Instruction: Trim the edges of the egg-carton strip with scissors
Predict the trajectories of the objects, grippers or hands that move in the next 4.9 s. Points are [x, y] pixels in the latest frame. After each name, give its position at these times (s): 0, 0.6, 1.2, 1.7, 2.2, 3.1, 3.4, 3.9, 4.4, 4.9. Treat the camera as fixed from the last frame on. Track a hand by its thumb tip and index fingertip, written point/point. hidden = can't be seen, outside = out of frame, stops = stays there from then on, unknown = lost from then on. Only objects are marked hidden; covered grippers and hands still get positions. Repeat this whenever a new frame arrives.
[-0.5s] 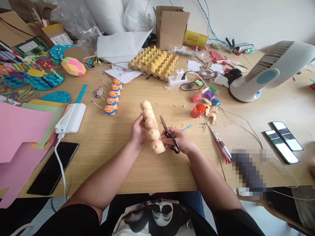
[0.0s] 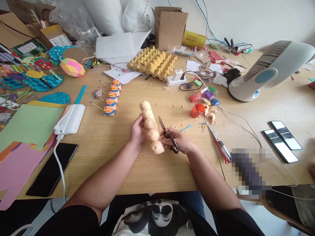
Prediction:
beige egg-carton strip: [151, 127] [152, 128] [157, 137] [155, 138] [153, 140] [151, 117] [150, 118] [147, 117] [146, 117] [145, 117]
black-handled scissors: [168, 136] [169, 133] [176, 125] [179, 125] [190, 122] [183, 127] [181, 127] [171, 129] stops
left hand: [143, 112]/[145, 117] [146, 113]/[149, 116] [156, 119]/[157, 124] [156, 121]/[157, 126] [158, 124]/[160, 125] unknown
right hand: [161, 143]/[162, 136] [164, 137]/[165, 131] [167, 127]/[172, 123] [168, 126]/[173, 122] [180, 120]/[182, 118] [167, 129]/[174, 125] [167, 129]/[173, 125] [165, 131]/[169, 120] [165, 130]/[169, 122] [167, 129]/[169, 123]

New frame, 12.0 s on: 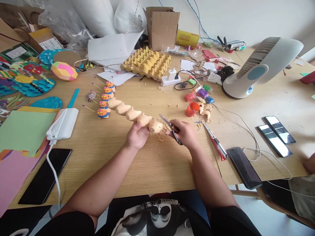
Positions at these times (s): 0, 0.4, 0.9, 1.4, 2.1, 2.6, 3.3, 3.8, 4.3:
beige egg-carton strip: [134, 115] [135, 114] [136, 115] [136, 114] [146, 118] [152, 118] [150, 114] [138, 110] [136, 110]
black-handled scissors: [171, 128] [169, 132] [169, 134] [168, 134] [171, 127] [174, 125] [172, 127] [164, 132] [164, 131]
left hand: [141, 121]/[145, 116] [140, 121]/[144, 117] [139, 121]/[142, 118] [138, 120]/[142, 117] [150, 129]/[155, 123] [153, 125]/[156, 118] [153, 124]/[154, 116] [144, 122]/[145, 113] [142, 122]/[143, 112]
right hand: [163, 132]/[168, 127] [161, 138]/[164, 130] [161, 139]/[164, 132] [161, 139]/[165, 132] [161, 132]/[165, 126] [163, 130]/[167, 124] [163, 130]/[166, 124] [162, 135]/[162, 132] [161, 134]/[161, 130]

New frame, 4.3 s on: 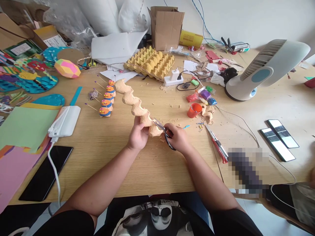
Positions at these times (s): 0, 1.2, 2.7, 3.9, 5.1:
beige egg-carton strip: [138, 109] [140, 110] [146, 112] [151, 113] [155, 116]
black-handled scissors: [166, 132] [168, 130] [167, 133] [171, 128] [169, 129]
left hand: [144, 122]/[145, 112] [145, 123]/[146, 109] [143, 121]/[150, 108] [149, 125]/[156, 116] [151, 127]/[159, 121]
right hand: [162, 135]/[163, 131] [164, 133]/[164, 129] [162, 136]/[163, 132] [164, 128]/[168, 125] [162, 131]/[165, 126]

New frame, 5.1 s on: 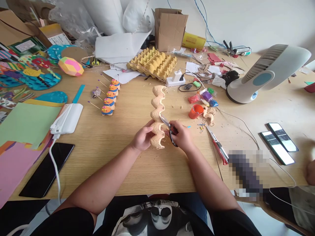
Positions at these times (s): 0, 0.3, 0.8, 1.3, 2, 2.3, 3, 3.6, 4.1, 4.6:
beige egg-carton strip: [157, 116] [159, 117] [162, 120] [162, 120] [162, 120] [162, 120] [162, 119] [163, 121] [165, 121] [167, 125]
black-handled scissors: [171, 129] [173, 130] [176, 125] [176, 125] [176, 126] [176, 126] [176, 126] [182, 125] stops
left hand: [153, 126]/[161, 121] [154, 127]/[163, 120] [157, 130]/[166, 124] [157, 130]/[167, 122] [157, 130]/[166, 122] [157, 130]/[166, 123] [156, 129]/[166, 123] [159, 131]/[167, 122] [160, 132]/[167, 122] [159, 133]/[171, 127]
right hand: [163, 131]/[167, 127] [163, 133]/[167, 130] [167, 127]/[173, 125] [167, 126]/[172, 124] [167, 127]/[173, 126] [168, 127]/[173, 127] [168, 126]/[174, 127] [174, 118]/[177, 124] [177, 118]/[177, 124] [173, 120]/[176, 123]

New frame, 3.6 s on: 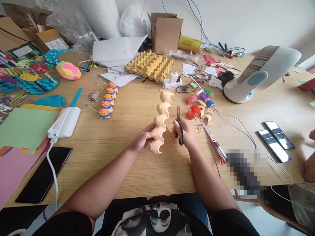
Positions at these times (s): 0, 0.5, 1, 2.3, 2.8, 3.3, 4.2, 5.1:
beige egg-carton strip: [160, 122] [162, 122] [164, 126] [167, 131] [169, 132] [170, 132] [166, 126] [168, 128]
black-handled scissors: [179, 125] [179, 124] [179, 124] [178, 124] [177, 124] [177, 124] [185, 120] [186, 119]
left hand: [156, 133]/[164, 123] [157, 133]/[164, 123] [157, 135]/[168, 128] [160, 143]/[173, 137] [165, 145]/[175, 134] [165, 146]/[175, 133] [159, 138]/[165, 126] [161, 140]/[165, 129]
right hand: [171, 119]/[174, 125] [174, 119]/[174, 125] [170, 121]/[174, 124] [170, 125]/[173, 121] [172, 128]/[172, 121] [172, 128]/[172, 122] [179, 116]/[181, 120] [178, 118]/[184, 118]

